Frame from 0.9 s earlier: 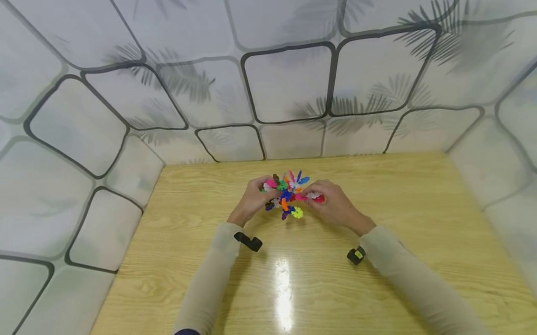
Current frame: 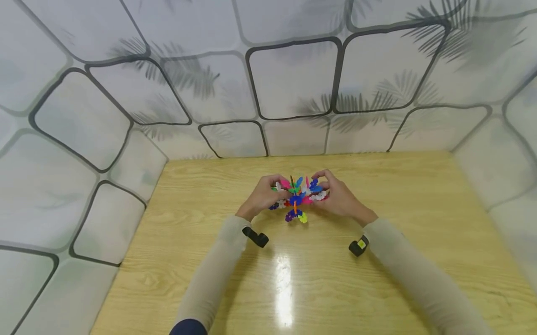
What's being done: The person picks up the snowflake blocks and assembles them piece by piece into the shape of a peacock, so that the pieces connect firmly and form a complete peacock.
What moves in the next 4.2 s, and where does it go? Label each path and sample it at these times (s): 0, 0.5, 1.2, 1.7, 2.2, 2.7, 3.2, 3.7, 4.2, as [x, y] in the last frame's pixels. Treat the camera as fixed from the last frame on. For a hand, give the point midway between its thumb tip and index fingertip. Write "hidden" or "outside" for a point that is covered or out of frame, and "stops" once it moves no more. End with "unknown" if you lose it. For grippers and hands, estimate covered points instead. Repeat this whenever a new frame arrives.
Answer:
left hand: [292, 191] [294, 199] [286, 205] [287, 210] stops
right hand: [312, 191] [310, 203] [308, 203] [306, 204] [307, 211] stops

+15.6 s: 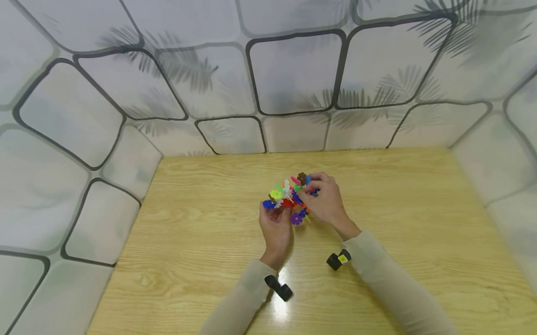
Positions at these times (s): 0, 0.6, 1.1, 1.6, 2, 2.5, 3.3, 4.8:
multicolored snowflake block assembly: [293, 195] [293, 198] [296, 209] [302, 211] [306, 210] [309, 218] [309, 223] [308, 223]
left hand: [285, 203] [284, 208] [293, 220] [280, 215] [289, 202] [292, 218] stops
right hand: [300, 195] [299, 199] [302, 207] [312, 209] [325, 210] [325, 209] [330, 210] [330, 213]

